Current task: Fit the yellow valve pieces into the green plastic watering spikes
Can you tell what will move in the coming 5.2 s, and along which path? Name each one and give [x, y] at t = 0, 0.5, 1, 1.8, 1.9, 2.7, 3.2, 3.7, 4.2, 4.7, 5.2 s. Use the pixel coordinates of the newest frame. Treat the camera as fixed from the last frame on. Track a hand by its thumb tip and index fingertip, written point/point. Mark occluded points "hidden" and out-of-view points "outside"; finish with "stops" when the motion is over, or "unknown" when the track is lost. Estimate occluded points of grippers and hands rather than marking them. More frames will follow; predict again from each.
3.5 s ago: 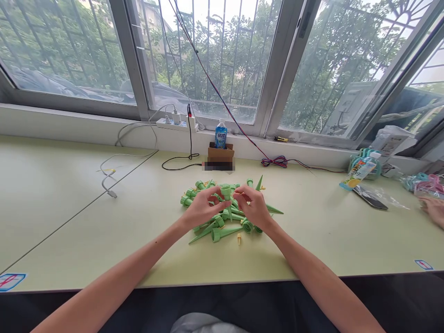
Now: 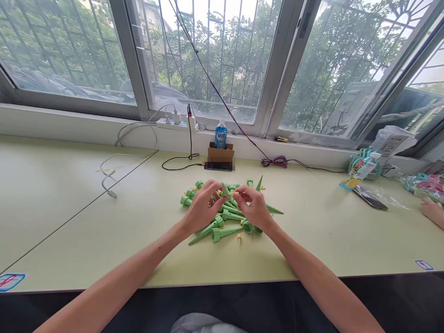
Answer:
left hand: [227, 197]/[225, 196] [225, 189]/[220, 203] [228, 193]/[223, 205] [230, 200]/[226, 197] [229, 200]/[226, 196] [224, 186]/[219, 206] [229, 192]/[224, 207] [231, 202]/[227, 203] [228, 197]/[223, 194] [228, 194]/[225, 203] [229, 195]/[224, 204]

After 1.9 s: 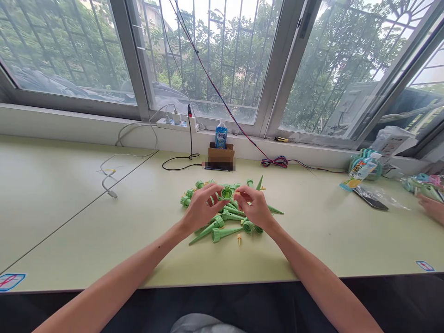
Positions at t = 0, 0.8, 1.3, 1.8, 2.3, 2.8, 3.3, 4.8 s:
left hand: [229, 200]/[226, 196] [224, 186]/[219, 206] [230, 192]/[224, 207] [232, 202]/[227, 203] [228, 198]/[223, 194] [228, 194]/[226, 203] [229, 195]/[224, 204] [227, 200]/[222, 198]

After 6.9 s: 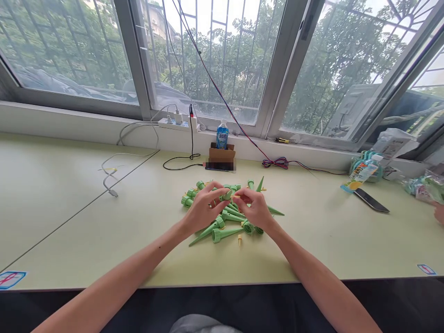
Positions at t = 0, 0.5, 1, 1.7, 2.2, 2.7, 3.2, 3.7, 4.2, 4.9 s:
left hand: [228, 201]/[233, 196] [228, 194]/[224, 192] [231, 197]/[224, 208] [233, 203]/[219, 206] [232, 199]/[227, 198] [226, 185]/[229, 210] [231, 194]/[227, 207] [233, 202]/[226, 206] [231, 203]/[229, 203] [231, 202]/[230, 203]

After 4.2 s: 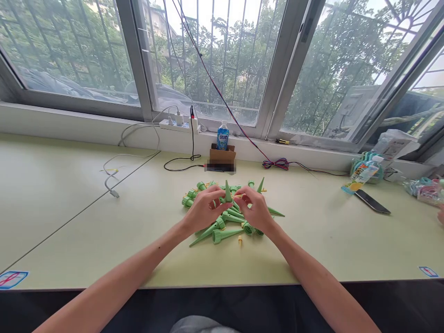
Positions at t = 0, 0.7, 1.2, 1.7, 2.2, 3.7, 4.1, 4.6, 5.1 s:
left hand: [231, 204]/[229, 204] [231, 203]/[230, 204] [231, 200]/[224, 194] [230, 190]/[227, 206] [232, 198]/[225, 207] [233, 201]/[224, 206] [231, 203]/[228, 194] [230, 201]/[230, 195] [230, 199]/[223, 200]

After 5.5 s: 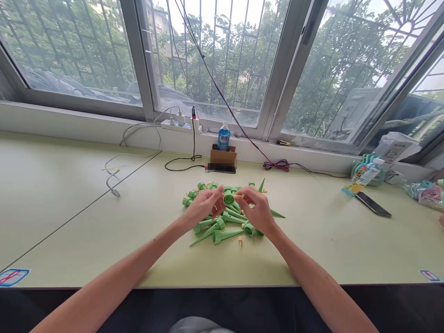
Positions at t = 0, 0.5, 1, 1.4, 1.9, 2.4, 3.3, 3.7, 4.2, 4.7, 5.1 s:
left hand: [227, 188]/[223, 207] [233, 198]/[225, 211] [233, 202]/[228, 202] [232, 204]/[230, 199] [230, 203]/[230, 200] [229, 202]/[230, 198] [233, 197]/[225, 211] [232, 199]/[223, 210] [234, 204]/[228, 205] [233, 203]/[229, 199] [232, 203]/[229, 198]

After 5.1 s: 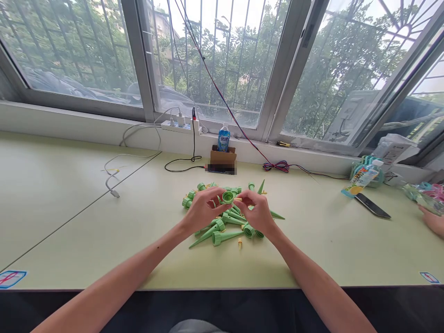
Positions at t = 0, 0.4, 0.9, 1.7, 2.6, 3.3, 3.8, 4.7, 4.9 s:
left hand: [232, 204]/[229, 199] [232, 204]/[224, 205] [227, 188]/[230, 213] [234, 203]/[224, 210] [231, 204]/[230, 203] [229, 194]/[220, 219] [229, 195]/[224, 214] [231, 203]/[223, 210] [231, 202]/[223, 209]

